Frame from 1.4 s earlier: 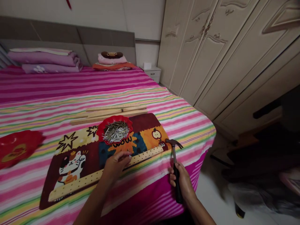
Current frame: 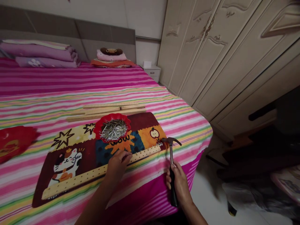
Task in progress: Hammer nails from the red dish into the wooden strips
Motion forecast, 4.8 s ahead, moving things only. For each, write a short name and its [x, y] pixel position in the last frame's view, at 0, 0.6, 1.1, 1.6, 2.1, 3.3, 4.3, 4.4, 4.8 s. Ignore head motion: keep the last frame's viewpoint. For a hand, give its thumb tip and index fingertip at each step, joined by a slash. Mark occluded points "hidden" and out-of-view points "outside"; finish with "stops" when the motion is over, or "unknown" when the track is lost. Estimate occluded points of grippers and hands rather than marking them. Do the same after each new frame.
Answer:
claw hammer with black handle: [172, 168] [148, 170] [148, 170] [172, 166] stops
small steel nail: hidden hidden hidden hidden hidden [116, 145] [122, 152] stops
left hand: [131, 155]/[132, 157] [131, 156]/[129, 162] [131, 156]/[131, 161] [116, 144]/[119, 143] [115, 137]/[116, 137] [118, 147]/[118, 146] [126, 155]/[124, 153] stops
right hand: [171, 163]/[170, 161] [153, 183]/[147, 167] [154, 185]/[148, 168] [171, 159]/[172, 161] stops

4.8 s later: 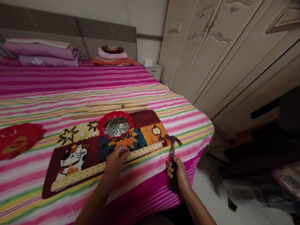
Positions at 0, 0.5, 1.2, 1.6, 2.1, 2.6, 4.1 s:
claw hammer with black handle: [174, 161] [173, 164] [146, 167] [146, 166] [173, 161] stops
left hand: [130, 151]/[128, 151] [129, 154]/[130, 155] [128, 155]/[129, 159] [128, 155]/[130, 159] [123, 151]/[126, 150] [111, 131]/[111, 134] [124, 153]/[122, 152]
right hand: [173, 156]/[173, 157] [173, 158]/[172, 157] [152, 180]/[145, 164] [152, 180]/[146, 163] [171, 155]/[171, 153] [171, 156]/[171, 159] [172, 157]/[172, 158]

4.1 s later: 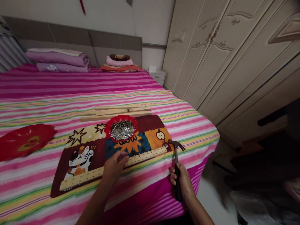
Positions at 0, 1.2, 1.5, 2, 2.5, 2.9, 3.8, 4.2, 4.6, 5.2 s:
claw hammer with black handle: [177, 168] [148, 172] [147, 171] [175, 165] [175, 169] [175, 168] [176, 169] [176, 169] [176, 169] [154, 173]
small steel nail: hidden hidden hidden hidden hidden hidden [120, 153] [123, 155] [125, 158] [126, 159]
left hand: [129, 156]/[127, 155] [130, 159]/[130, 163] [130, 159]/[129, 164] [129, 160]/[131, 161] [120, 136]/[121, 138] [118, 134]/[119, 138] [122, 156]/[122, 153] [125, 157]/[124, 155] [126, 159]/[126, 159] [126, 160]/[127, 162]
right hand: [176, 162]/[176, 163] [154, 186]/[147, 169] [152, 185]/[147, 167] [174, 161]/[173, 156] [175, 163]/[175, 164] [175, 163]/[174, 164] [175, 163]/[175, 165] [175, 163]/[174, 165] [175, 163]/[175, 164] [158, 183]/[151, 168]

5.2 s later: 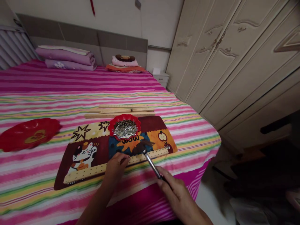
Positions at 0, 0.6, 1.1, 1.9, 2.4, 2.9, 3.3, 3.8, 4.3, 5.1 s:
claw hammer with black handle: [156, 172] [146, 173] [179, 170] [177, 171] [177, 172] [177, 173] [177, 172] [177, 172] [177, 172] [143, 172]
small steel nail: hidden hidden hidden hidden [120, 129] [116, 159] [118, 158] [120, 158] [124, 157] [123, 160]
left hand: [129, 158]/[129, 160] [128, 159]/[127, 163] [122, 151]/[124, 150] [127, 131]/[128, 132] [120, 129]/[121, 131] [111, 163]/[110, 167] [116, 162]/[115, 164] [117, 161]/[118, 163] [123, 158]/[124, 161] [125, 159]/[125, 162]
right hand: [160, 182]/[154, 168] [150, 185]/[143, 168] [178, 165]/[178, 162] [177, 166]/[176, 166] [177, 167]/[176, 167] [177, 167]/[177, 169] [177, 167]/[177, 168] [177, 167]/[177, 168] [177, 167]/[177, 168] [147, 185]/[142, 169]

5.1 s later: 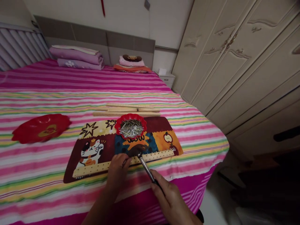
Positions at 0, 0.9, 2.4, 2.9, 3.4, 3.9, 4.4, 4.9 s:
claw hammer with black handle: [149, 173] [176, 170] [183, 174] [184, 174] [183, 175] [165, 171] [143, 174] [169, 168]
small steel nail: hidden hidden [123, 145] [123, 155] [125, 158] [125, 159] [123, 159] hidden
left hand: [130, 158]/[130, 161] [129, 159]/[131, 159] [123, 149]/[123, 146] [125, 157]/[124, 155] [126, 158]/[125, 159] [126, 159]/[126, 161] [125, 160]/[124, 164] [125, 160]/[126, 161]
right hand: [153, 185]/[148, 169] [176, 169]/[175, 160] [183, 168]/[183, 170] [183, 168]/[182, 168] [183, 168]/[182, 168] [168, 180]/[163, 165] [147, 186]/[139, 169] [170, 170]/[167, 159]

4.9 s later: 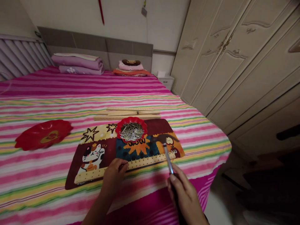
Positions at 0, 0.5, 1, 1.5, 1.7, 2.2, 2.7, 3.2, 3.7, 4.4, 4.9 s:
claw hammer with black handle: [171, 171] [186, 178] [186, 177] [186, 179] [186, 178] [186, 178] [186, 179] [147, 178] [139, 177] [186, 180] [186, 178]
small steel nail: hidden hidden hidden [121, 142] [118, 152] [120, 160] [122, 163] [123, 163] [122, 164] hidden hidden
left hand: [127, 164]/[127, 165] [125, 137]/[126, 137] [124, 135]/[125, 138] [124, 143]/[122, 144] [122, 154]/[118, 152] [123, 160]/[121, 161] [123, 164]/[123, 164] [123, 164]/[124, 165] [122, 165]/[121, 169] [122, 142]/[123, 141] [128, 135]/[128, 138]
right hand: [172, 173]/[169, 162] [185, 172]/[184, 173] [186, 171]/[185, 172] [186, 171]/[184, 172] [186, 171]/[184, 171] [186, 172]/[186, 174] [186, 173]/[185, 172] [152, 191]/[145, 174] [144, 190]/[136, 174] [185, 174]/[185, 175] [186, 173]/[185, 174]

